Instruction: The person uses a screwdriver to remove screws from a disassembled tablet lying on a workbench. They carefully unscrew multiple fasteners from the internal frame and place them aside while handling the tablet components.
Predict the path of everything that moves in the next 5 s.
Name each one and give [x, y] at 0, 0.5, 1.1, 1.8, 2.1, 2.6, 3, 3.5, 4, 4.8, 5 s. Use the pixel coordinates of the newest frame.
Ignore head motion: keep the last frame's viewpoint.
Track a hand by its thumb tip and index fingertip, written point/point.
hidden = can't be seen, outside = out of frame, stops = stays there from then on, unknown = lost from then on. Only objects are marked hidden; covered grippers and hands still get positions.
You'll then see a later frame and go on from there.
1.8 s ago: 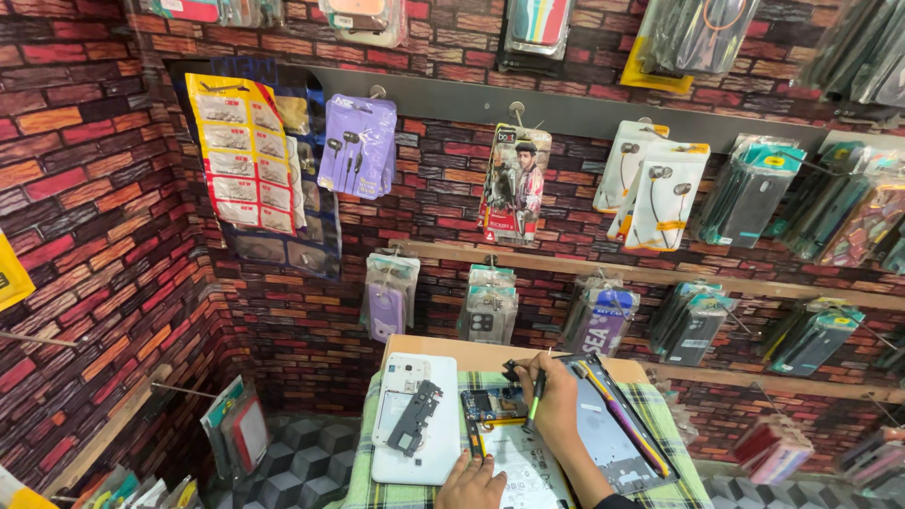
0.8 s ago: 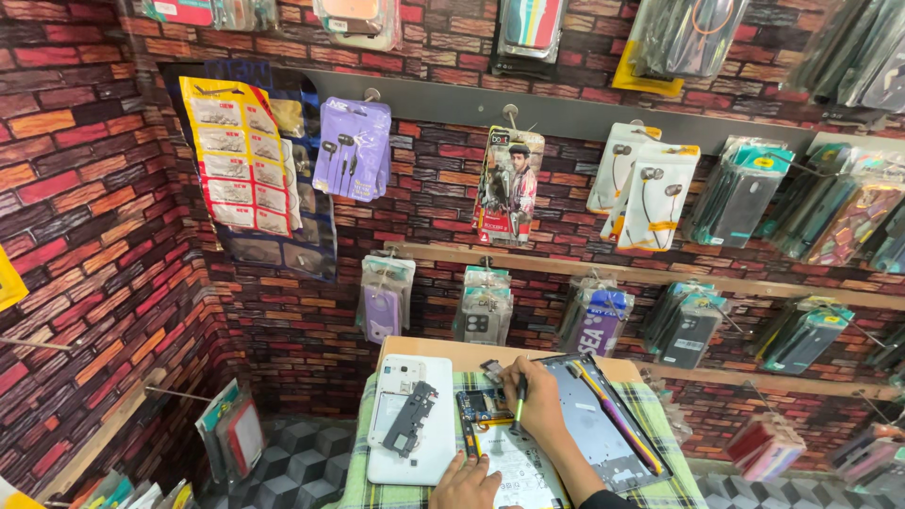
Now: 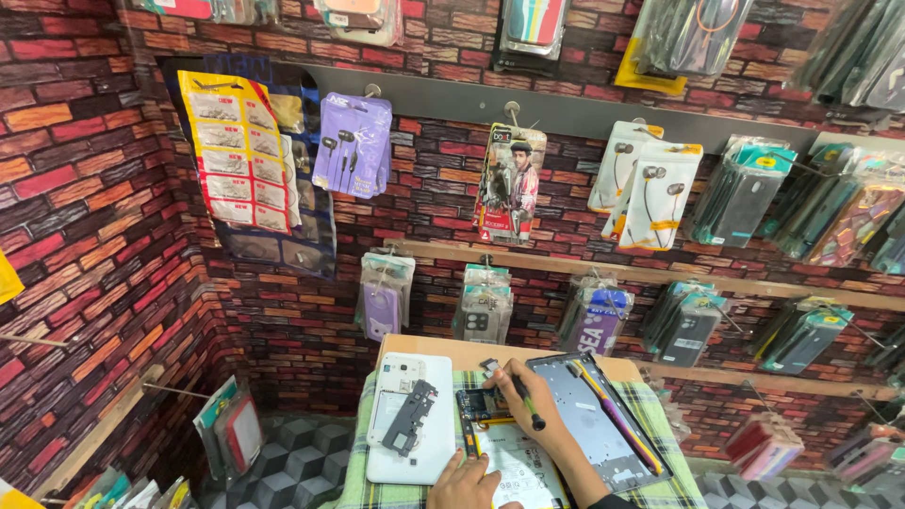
green and black screwdriver: [525, 396] [514, 404] [506, 410] [544, 406] [636, 484] [616, 452] [621, 482] outside [659, 439] [605, 466] [605, 466]
yellow and purple brush: [617, 414] [617, 414] [617, 414] [617, 414] [617, 414] [617, 414] [617, 414] [617, 414] [605, 402] [541, 428] [544, 430]
left hand: [518, 506]/[492, 477] [510, 503]/[492, 475] [508, 501]/[491, 473] outside/[493, 474] outside/[495, 475] outside/[501, 491] outside/[502, 493] outside outside stops
right hand: [496, 371]/[502, 388] [482, 385]/[485, 390] [484, 397]/[499, 392] [504, 382]/[516, 385] [602, 439]/[589, 464] [597, 467]/[594, 450] [611, 487]/[606, 489] outside [626, 449]/[635, 439] [569, 482]/[578, 490] [574, 486]/[581, 487]

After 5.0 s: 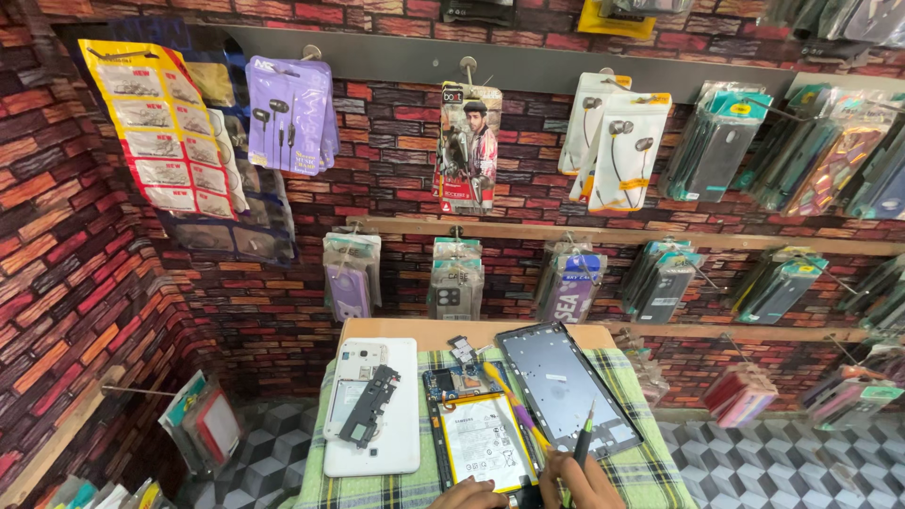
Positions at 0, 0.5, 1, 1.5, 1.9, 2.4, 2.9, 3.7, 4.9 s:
green and black screwdriver: [581, 445] [581, 443] [571, 445] [571, 443] [551, 440] [533, 438] [541, 431] [577, 422] [675, 425]
yellow and purple brush: [519, 413] [518, 417] [511, 418] [497, 442] [484, 428] [475, 431] [477, 427] [528, 413] [615, 387]
left hand: [496, 508]/[499, 502] [496, 508]/[501, 500] [496, 508]/[501, 500] [495, 508]/[501, 502] [487, 482]/[497, 464] [491, 488]/[499, 474] [493, 490]/[500, 478] [491, 486]/[501, 475] [496, 490]/[508, 484]
right hand: [550, 467]/[557, 469] [546, 472]/[556, 478] [534, 472]/[547, 486] [528, 471]/[547, 486] [511, 470]/[525, 487] [502, 474]/[516, 480] [513, 464]/[525, 475] [543, 469]/[558, 467] [642, 427]/[654, 420]

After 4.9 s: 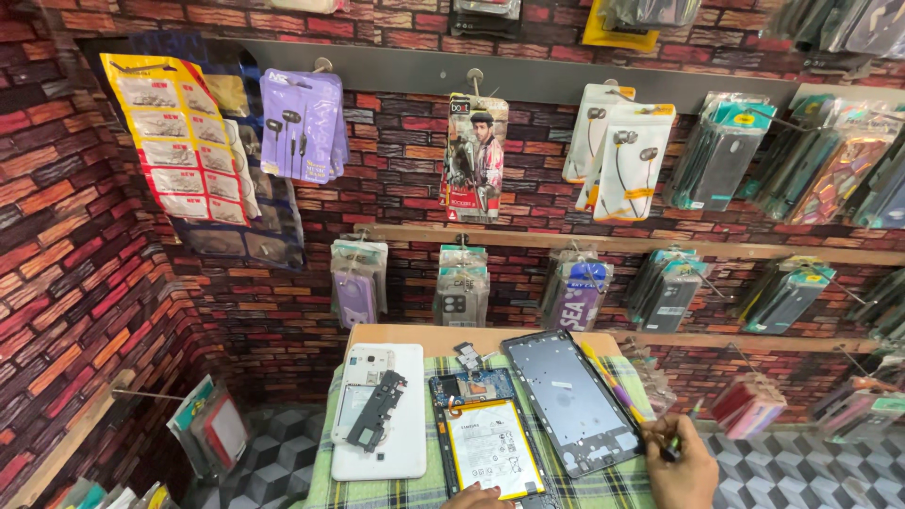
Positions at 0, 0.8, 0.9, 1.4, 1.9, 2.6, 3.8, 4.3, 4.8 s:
green and black screwdriver: [680, 431] [669, 408] [667, 399] [500, 353] [490, 333] [495, 346] stops
small black board cover piece: [468, 356] [468, 356] [468, 356] [468, 356] [466, 350] [456, 376] stops
left hand: [501, 496]/[513, 491] outside/[519, 502] outside/[519, 502] outside/[520, 502] [516, 505]/[523, 497] [487, 452]/[453, 410] [498, 450]/[462, 404] [475, 442]/[440, 401] [470, 439]/[446, 403]
right hand: [647, 434]/[659, 426] [642, 421]/[653, 409] [636, 411]/[651, 399] [501, 374]/[492, 360] [493, 379]/[485, 355] [476, 364]/[493, 361] stops

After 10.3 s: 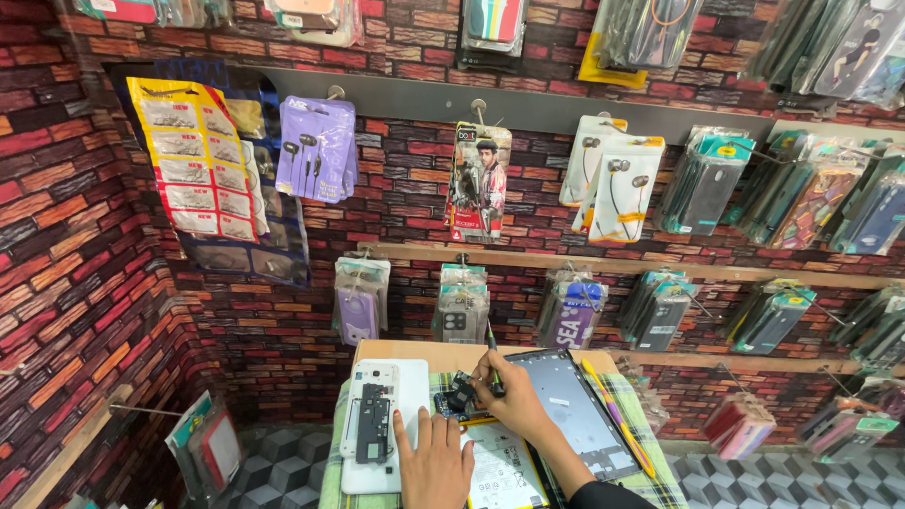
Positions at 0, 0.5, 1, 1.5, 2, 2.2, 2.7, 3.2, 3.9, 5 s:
left hand: [470, 444]/[448, 418] [472, 444]/[446, 416] [469, 441]/[445, 416] [473, 448]/[447, 420] [473, 445]/[444, 419] [474, 445]/[445, 415] [471, 443]/[445, 398] [470, 443]/[449, 415] [470, 444]/[459, 411] [469, 445]/[452, 419]
right hand: [475, 383]/[488, 378] [475, 384]/[485, 378] [475, 384]/[480, 377] [475, 382]/[486, 378] [483, 379]/[492, 372] [484, 379]/[494, 371] [485, 393]/[487, 380] [468, 400]/[474, 382] [471, 400]/[466, 374] [462, 400]/[475, 382]

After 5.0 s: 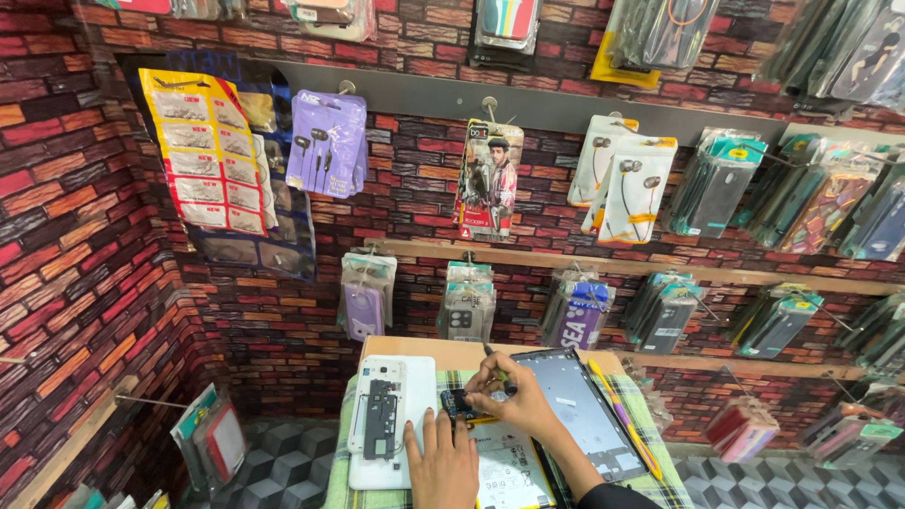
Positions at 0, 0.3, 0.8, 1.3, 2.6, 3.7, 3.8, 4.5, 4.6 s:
green and black screwdriver: [499, 370] [491, 377] [480, 380] [509, 361] [500, 367] [484, 379] stops
right hand: [468, 398]/[481, 381] [464, 414]/[479, 391] [473, 432]/[471, 397] [481, 385]/[497, 369] [484, 393]/[493, 374] [469, 410]/[477, 388] [469, 413]/[478, 389] stops

